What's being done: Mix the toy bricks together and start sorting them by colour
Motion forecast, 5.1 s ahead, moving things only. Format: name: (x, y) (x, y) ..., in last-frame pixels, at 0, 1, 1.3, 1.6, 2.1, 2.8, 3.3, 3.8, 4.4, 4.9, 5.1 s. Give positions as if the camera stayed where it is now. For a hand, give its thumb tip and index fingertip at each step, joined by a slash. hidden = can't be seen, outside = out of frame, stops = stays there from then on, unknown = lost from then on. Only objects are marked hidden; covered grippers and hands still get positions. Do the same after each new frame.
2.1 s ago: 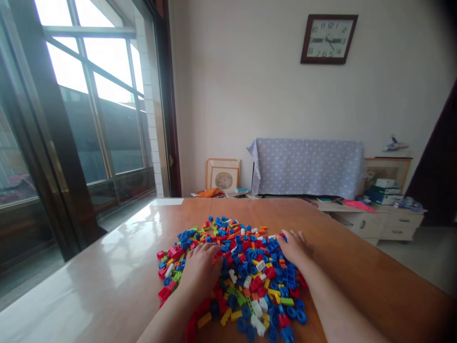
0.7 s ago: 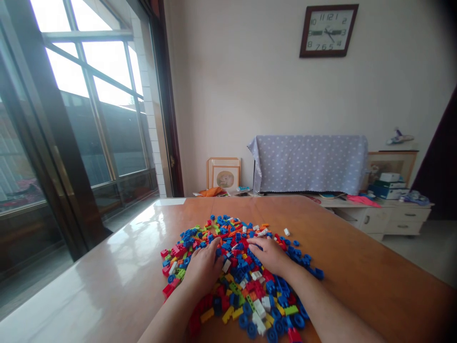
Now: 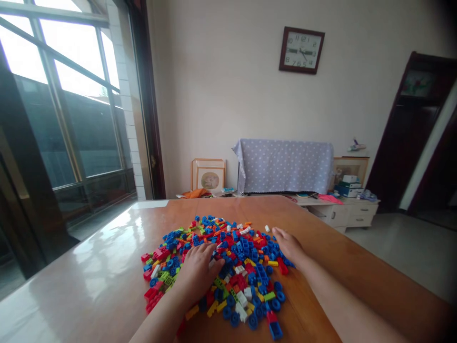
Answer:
pile of colourful toy bricks: (216, 272) (216, 274) (214, 272) (213, 267) (212, 264) (215, 268) (215, 266) (215, 265) (215, 268) stops
left hand: (222, 261)/(219, 247) (214, 262)/(213, 247) (216, 261)/(214, 249) (216, 261)/(215, 251) (213, 254)/(211, 247) (219, 262)/(217, 250) (219, 262)/(216, 250) (219, 263)/(217, 250) (220, 264)/(218, 247) (219, 262)/(218, 250) (217, 261)/(219, 250)
right hand: (274, 229)/(272, 228) (236, 264)/(233, 244) (244, 342)/(230, 289) (227, 306)/(220, 272) (209, 285)/(209, 261) (279, 240)/(280, 241) (262, 225)/(254, 226) unknown

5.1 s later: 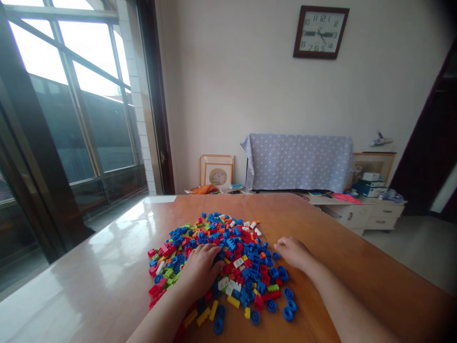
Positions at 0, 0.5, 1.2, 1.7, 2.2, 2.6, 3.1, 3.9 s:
long blue brick: hidden (258, 276) (258, 276) (258, 276) (258, 276) (257, 271) (261, 239) (286, 239)
left hand: (223, 262)/(224, 250) (223, 258)/(225, 253) (221, 252)/(223, 247) (223, 253)/(226, 246) (230, 267)/(233, 249) (231, 270)/(235, 254) (229, 263)/(232, 254) (224, 259)/(227, 251)
right hand: (277, 246)/(279, 250) (255, 251)/(251, 246) (262, 243)/(256, 241) (267, 247)/(260, 245) (268, 291)/(255, 261) (259, 284)/(246, 261) (271, 233)/(259, 236) (285, 243)/(280, 232)

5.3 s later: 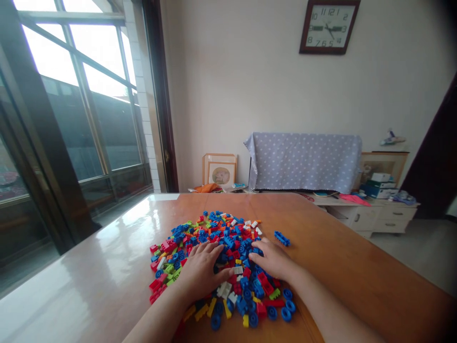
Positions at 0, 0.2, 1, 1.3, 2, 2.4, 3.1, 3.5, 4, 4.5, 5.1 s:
small blue brick: hidden hidden hidden hidden (260, 246) (269, 245) (287, 244) (291, 250) (291, 250) (291, 250) (286, 245)
left hand: (231, 270)/(226, 246) (228, 265)/(227, 250) (221, 255)/(223, 251) stops
right hand: (252, 254)/(252, 249) (249, 255)/(244, 242) (255, 245)/(247, 237) (264, 241)/(258, 237) (266, 247)/(260, 244) (272, 255)/(269, 253) (288, 248)/(286, 245) (288, 242)/(289, 241) (289, 235)/(286, 238) (295, 232)/(295, 240) (287, 245)/(288, 246)

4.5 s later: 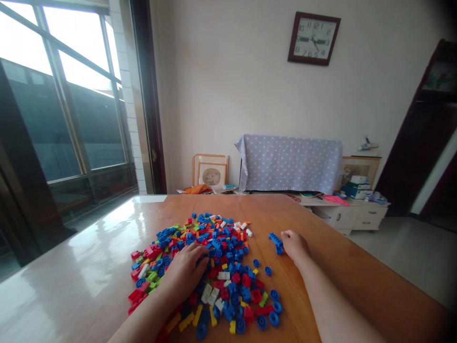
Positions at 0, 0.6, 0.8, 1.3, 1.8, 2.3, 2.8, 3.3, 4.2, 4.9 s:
small blue brick: (268, 272) (268, 272) (268, 272) (268, 272) (268, 272) (272, 262) (274, 253) hidden hidden (285, 246)
left hand: (207, 258)/(211, 256) (207, 258)/(211, 257) (207, 258)/(211, 256) (208, 258)/(211, 257) (206, 258)/(210, 255) (198, 255)/(203, 248) (201, 259)/(206, 254) (199, 261)/(206, 255) (201, 245)/(201, 246) (221, 233)/(217, 243)
right hand: (282, 233)/(282, 241) (275, 246)/(276, 247) (277, 238)/(277, 237) (274, 241)/(276, 233) (271, 237)/(272, 231) (266, 273)/(266, 268) (276, 250)/(273, 249) (275, 247)/(272, 244) (256, 247)/(252, 252) (246, 256)/(241, 250)

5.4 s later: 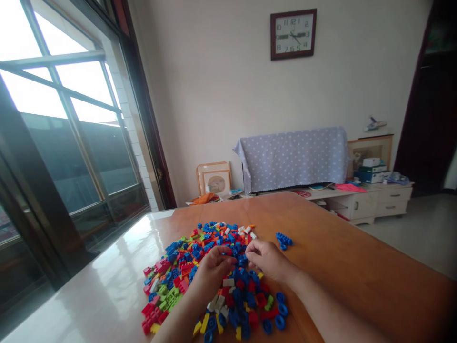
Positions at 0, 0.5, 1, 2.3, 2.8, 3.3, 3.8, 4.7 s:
small blue brick: hidden (248, 274) (267, 248) (281, 240) hidden hidden hidden hidden
small blue brick: hidden hidden hidden (240, 257) (275, 247) (281, 244) (288, 240) hidden
left hand: (236, 259)/(232, 254) (224, 254)/(222, 251) (233, 275)/(238, 270) (235, 262)/(233, 259) (234, 262)/(232, 254) (225, 257)/(224, 251) (224, 261)/(226, 256) (241, 278)/(245, 276)
right hand: (248, 256)/(247, 259) (248, 284)/(249, 274) (267, 252)/(267, 248) (244, 266)/(238, 254) (276, 250)/(275, 249) (280, 245)/(275, 241) (264, 260)/(260, 259) (285, 255)/(284, 249)

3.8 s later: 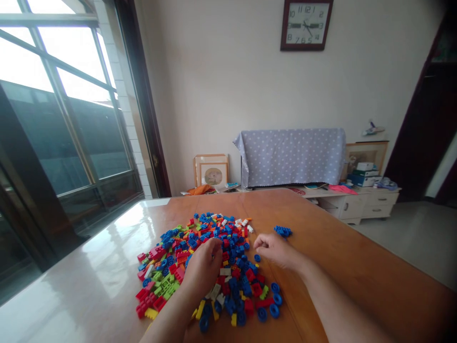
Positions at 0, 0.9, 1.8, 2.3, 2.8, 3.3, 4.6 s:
small blue brick: hidden hidden hidden (237, 255) (286, 239) (284, 243) (283, 243)
left hand: (221, 251)/(224, 246) (238, 268)/(242, 266) (233, 255)/(232, 260) (236, 254)/(234, 247) (230, 252)/(229, 242) (213, 240)/(212, 235) (224, 260)/(226, 239)
right hand: (260, 252)/(257, 251) (280, 248)/(280, 243) (279, 237)/(276, 235) (239, 263)/(234, 254) (286, 245)/(286, 242) (288, 240)/(287, 242) (248, 251)/(241, 242)

